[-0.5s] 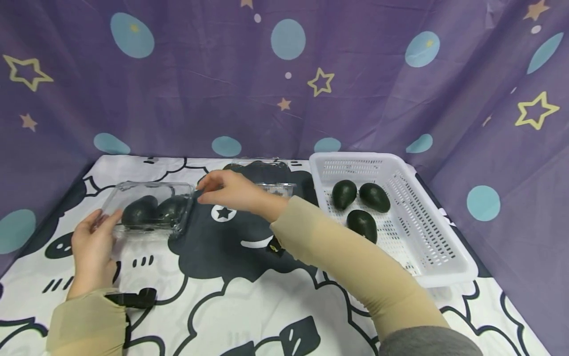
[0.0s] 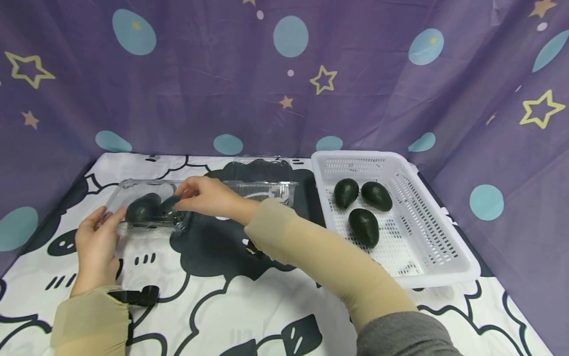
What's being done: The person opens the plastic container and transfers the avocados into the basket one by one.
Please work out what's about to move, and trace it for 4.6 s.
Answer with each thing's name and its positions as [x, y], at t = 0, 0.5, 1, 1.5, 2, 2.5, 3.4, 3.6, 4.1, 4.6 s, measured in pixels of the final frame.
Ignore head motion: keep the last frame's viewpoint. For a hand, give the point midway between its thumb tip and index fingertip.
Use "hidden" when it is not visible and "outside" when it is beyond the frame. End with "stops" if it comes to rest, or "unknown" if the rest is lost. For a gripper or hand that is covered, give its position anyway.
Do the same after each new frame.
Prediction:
right hand: [168, 200] [157, 207] [145, 217] [137, 223] [131, 221] [131, 219] [144, 224] [142, 225] [136, 220] [135, 218]

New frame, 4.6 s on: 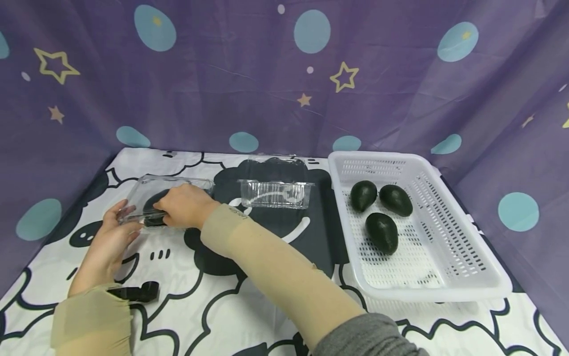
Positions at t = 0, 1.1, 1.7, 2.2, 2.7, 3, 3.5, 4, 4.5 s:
right hand: [151, 214] [151, 212] [154, 212] [153, 211] [151, 208] [151, 200] [153, 190] [176, 165] [195, 150]

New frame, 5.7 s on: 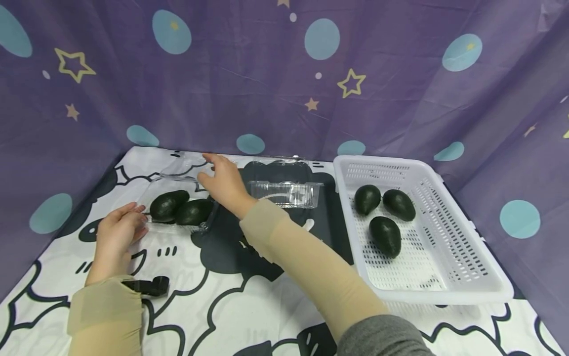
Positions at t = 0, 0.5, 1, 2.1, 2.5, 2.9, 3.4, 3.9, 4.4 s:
dark green avocado: [194, 212] [194, 212] [189, 210] [183, 211] [181, 212] [183, 210] [185, 196] [186, 188] [189, 185]
right hand: [195, 163] [181, 182] [171, 208] [174, 214] [174, 213] [173, 210] [173, 195] [171, 184] [175, 173]

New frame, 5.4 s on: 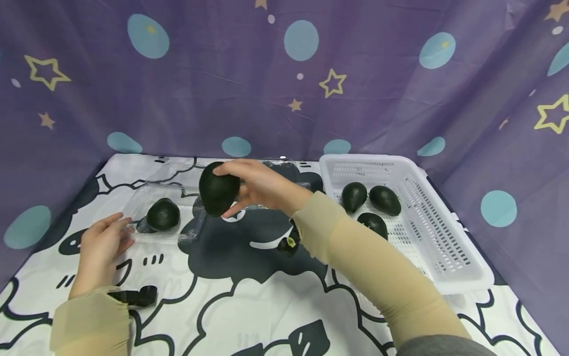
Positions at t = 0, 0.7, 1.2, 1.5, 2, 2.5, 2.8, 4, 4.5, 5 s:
dark green avocado: [219, 189] [260, 187] [295, 175] [313, 169] [340, 170] [351, 183] [354, 190] [350, 217] stops
right hand: [207, 173] [251, 169] [286, 157] [307, 152] [335, 155] [346, 169] [348, 178] [335, 202] stops

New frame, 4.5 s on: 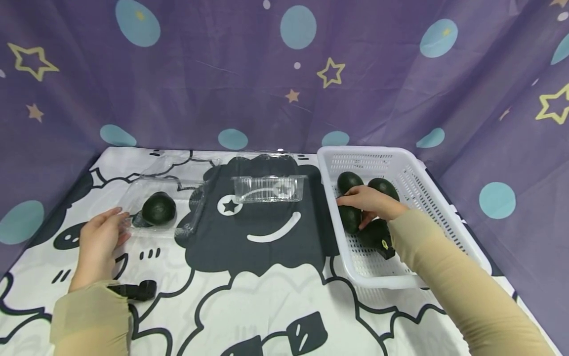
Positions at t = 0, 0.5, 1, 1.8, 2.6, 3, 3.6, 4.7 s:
right hand: [332, 202] [333, 199] [342, 185] [335, 163] [311, 150] [293, 147] [262, 153] [218, 168]

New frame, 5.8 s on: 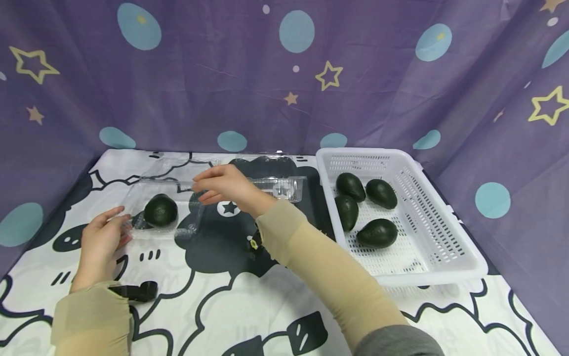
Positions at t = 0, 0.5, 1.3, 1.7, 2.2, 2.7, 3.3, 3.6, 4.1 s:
right hand: [187, 183] [174, 187] [159, 194] [147, 202] [146, 208] [144, 211] [143, 214] [144, 215] [144, 200]

